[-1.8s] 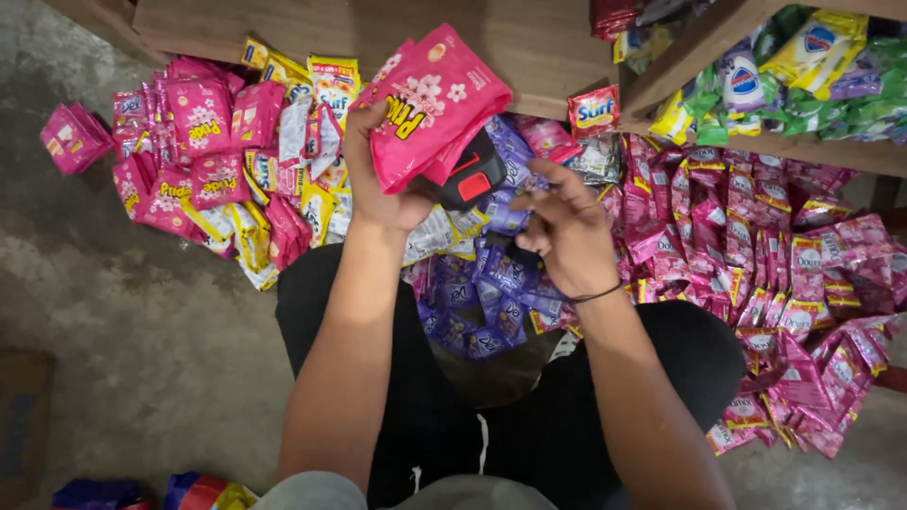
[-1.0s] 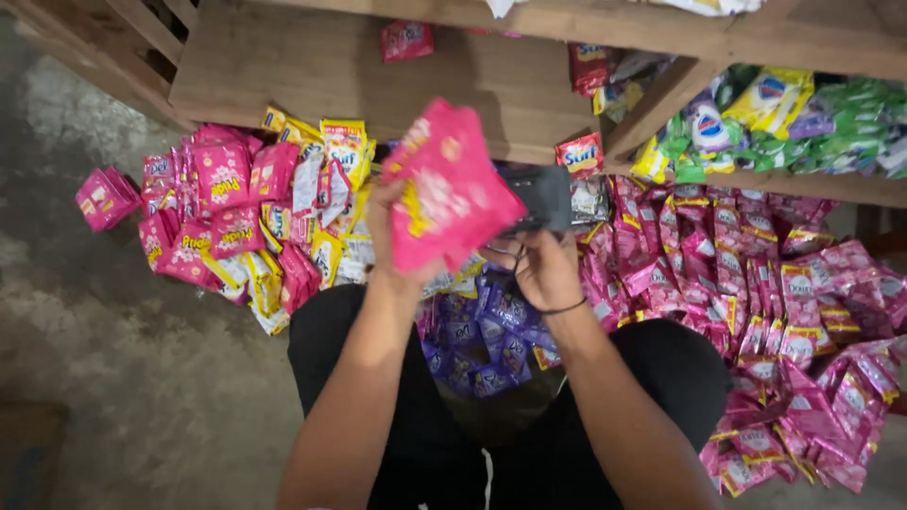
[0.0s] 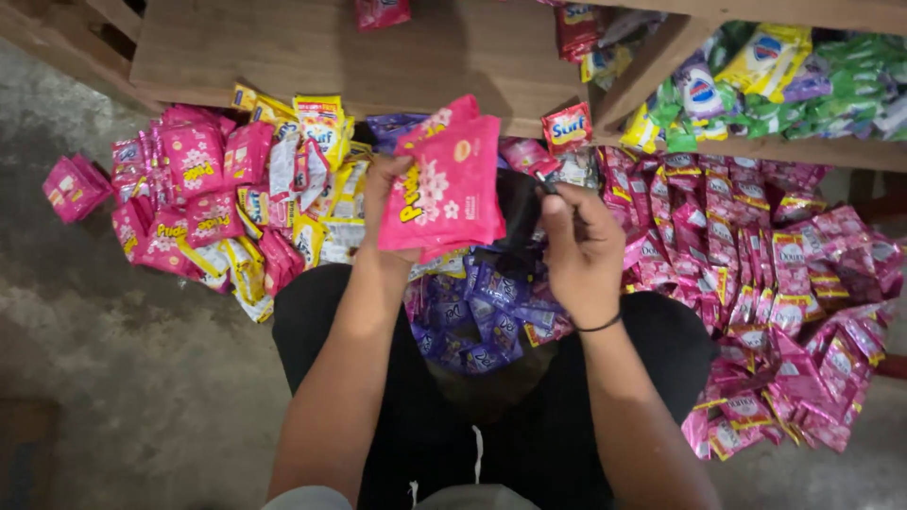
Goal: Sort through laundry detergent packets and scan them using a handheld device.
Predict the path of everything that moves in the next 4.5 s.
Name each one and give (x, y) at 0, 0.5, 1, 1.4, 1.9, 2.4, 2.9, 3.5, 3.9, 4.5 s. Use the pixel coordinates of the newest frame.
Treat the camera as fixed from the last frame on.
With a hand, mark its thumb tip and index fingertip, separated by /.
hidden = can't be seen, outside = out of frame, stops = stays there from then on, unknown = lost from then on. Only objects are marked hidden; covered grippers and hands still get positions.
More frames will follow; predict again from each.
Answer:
bunch of pink Pride packets: (445, 184) (462, 191) (493, 215) (484, 222) (502, 234) (512, 210) (472, 188) (476, 212) (454, 197) (439, 215)
black handheld scanner: (519, 210) (539, 223) (570, 238) (559, 232) (574, 233) (530, 260) (505, 275) (488, 282) (626, 237) outside
left hand: (401, 157)/(430, 141) (422, 163)/(465, 149) (451, 182)/(481, 166) (439, 187)/(473, 167) (460, 199)/(489, 185) (461, 182)/(499, 170) (415, 180)/(436, 156) (429, 196)/(449, 169) (409, 189)/(427, 162) (392, 206)/(410, 180)
right hand: (550, 209)/(544, 194) (576, 236)/(584, 213) (579, 256)/(582, 246) (570, 263)/(569, 246) (559, 270)/(563, 252) (546, 263)/(559, 181) (512, 298)/(509, 272) (499, 306)/(483, 266) (622, 278)/(646, 226) outside

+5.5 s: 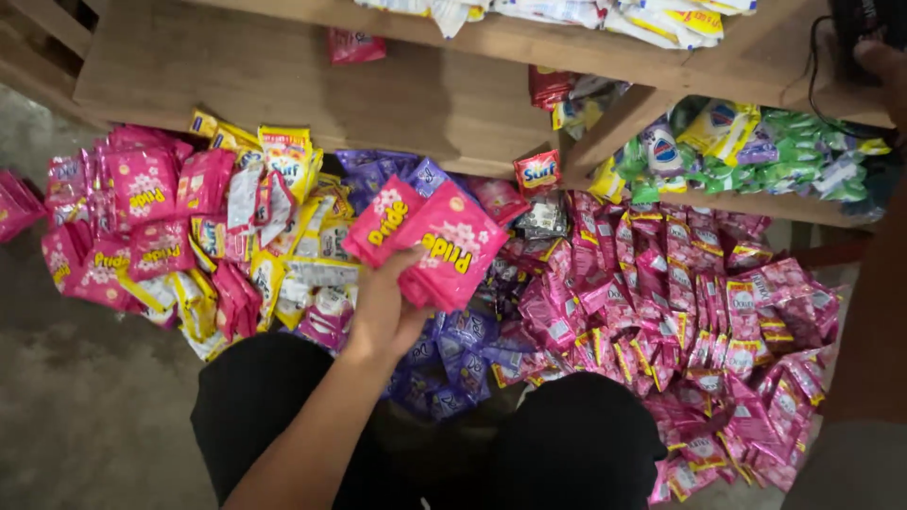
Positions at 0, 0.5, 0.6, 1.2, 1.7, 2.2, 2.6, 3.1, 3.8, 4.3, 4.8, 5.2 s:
bunch of pink Pride packets: (437, 244) (270, 167) (217, 170) (213, 232) stops
bunch of yellow Surf packets: (323, 273) (323, 273) (323, 273) (323, 273) (398, 276) (445, 318) (485, 283) (560, 263) (521, 264) (535, 250) (611, 241) (588, 229)
left hand: (406, 248)/(412, 227) (236, 166)/(253, 150) (191, 177)/(206, 167) (209, 265)/(234, 274) (279, 291)/(278, 289) (392, 296)/(396, 266) (456, 287)/(462, 237) (532, 227)/(545, 179) (494, 187)/(493, 165) (497, 192)/(487, 177) (566, 244)/(567, 192) (547, 219)/(535, 183)

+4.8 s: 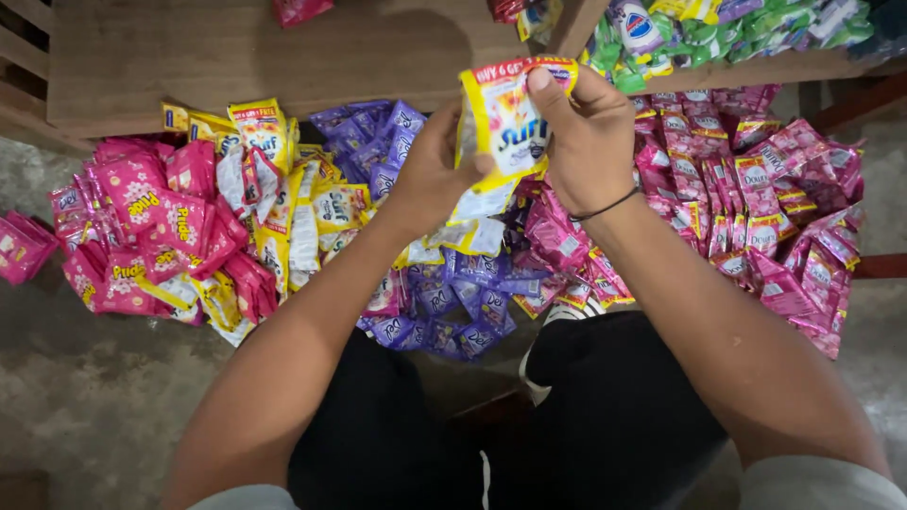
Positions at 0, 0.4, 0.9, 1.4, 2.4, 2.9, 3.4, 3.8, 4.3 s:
bunch of yellow Surf packets: (510, 125) (494, 123) (493, 138) (504, 129) (495, 165) (491, 147) (472, 144) (463, 139) (485, 145)
left hand: (497, 155)/(491, 103) (476, 136)/(458, 102) (434, 131)/(483, 169) (455, 165)/(478, 204) (438, 160)/(449, 135) (451, 181)/(449, 148) (426, 111)/(437, 95) (429, 92)/(446, 92) (437, 111)/(470, 117)
right hand: (535, 82)/(527, 73) (491, 112)/(493, 93) (506, 106)/(494, 100) (513, 101)/(499, 100) (488, 139)/(484, 130) (487, 119)/(475, 103) (474, 124)/(480, 84) (469, 123)/(464, 110) (500, 121)/(489, 97)

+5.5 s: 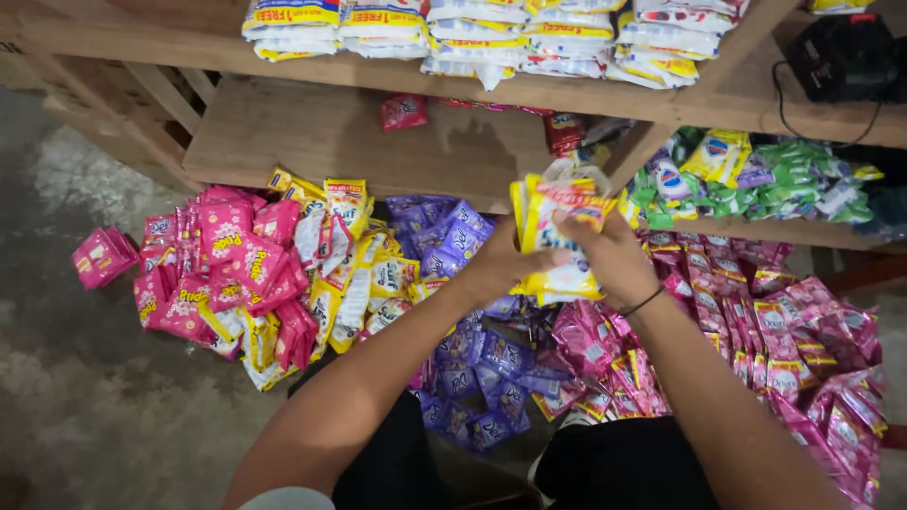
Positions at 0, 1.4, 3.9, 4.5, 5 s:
bunch of yellow Surf packets: (561, 238) outside hidden hidden hidden
bunch of yellow Surf packets: (437, 318) (437, 318) (437, 318) (442, 307) (424, 246)
left hand: (548, 236)/(556, 212) outside (430, 216)/(413, 204) (424, 264)/(408, 251) (432, 217)/(422, 207)
right hand: (562, 217)/(557, 202) (517, 236)/(512, 213) (494, 335)/(492, 318) (436, 313)/(448, 280) (455, 281)/(452, 221)

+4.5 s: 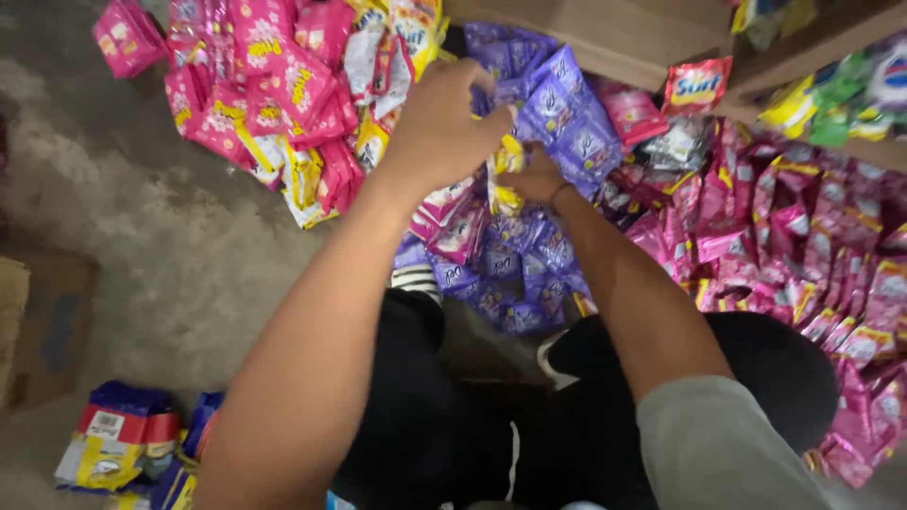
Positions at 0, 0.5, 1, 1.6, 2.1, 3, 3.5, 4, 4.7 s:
bunch of yellow Surf packets: (506, 176) (560, 90) (633, 37) (615, 63) (595, 80) outside hidden hidden hidden
left hand: (509, 117)/(490, 94) (538, 48)/(523, 30) (545, 15)/(551, 8) outside outside/(518, 3) outside unknown
right hand: (493, 179)/(514, 142) (543, 150)/(560, 60) (537, 123)/(569, 43) (533, 141)/(593, 35) (542, 138)/(583, 42) (573, 107)/(587, 40) (558, 157)/(565, 102) (556, 222)/(550, 176) (686, 220)/(698, 172)

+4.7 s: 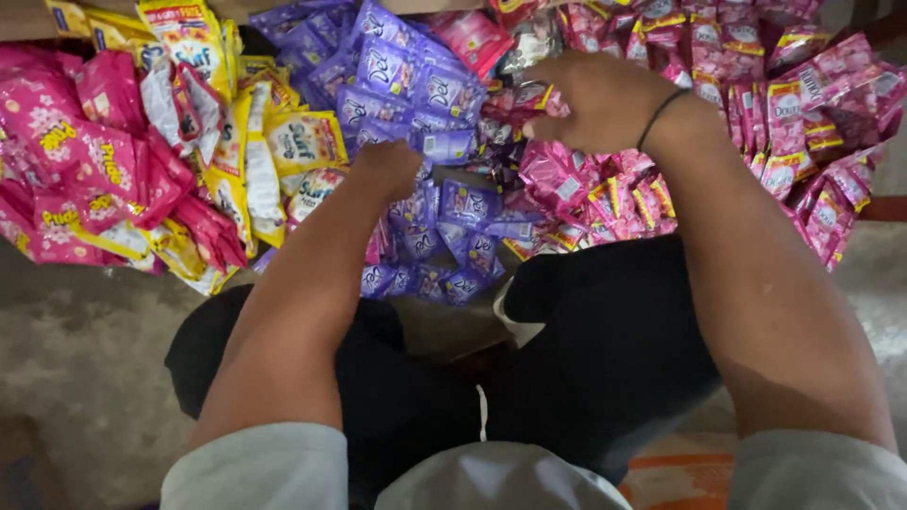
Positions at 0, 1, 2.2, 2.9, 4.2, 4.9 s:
bunch of pink and white Surf packets: (315, 195) (315, 195) (315, 195) (323, 218) (371, 23) (373, 14)
left hand: (399, 185)/(405, 174) (543, 204)/(555, 193) (253, 115)/(249, 99) (316, 136)/(303, 95) (403, 92)/(387, 48) (364, 37)/outside
right hand: (528, 127)/(524, 68) (590, 135)/(585, 92) (436, 158)/(428, 137) (320, 177)/(334, 172) (442, 16)/outside outside

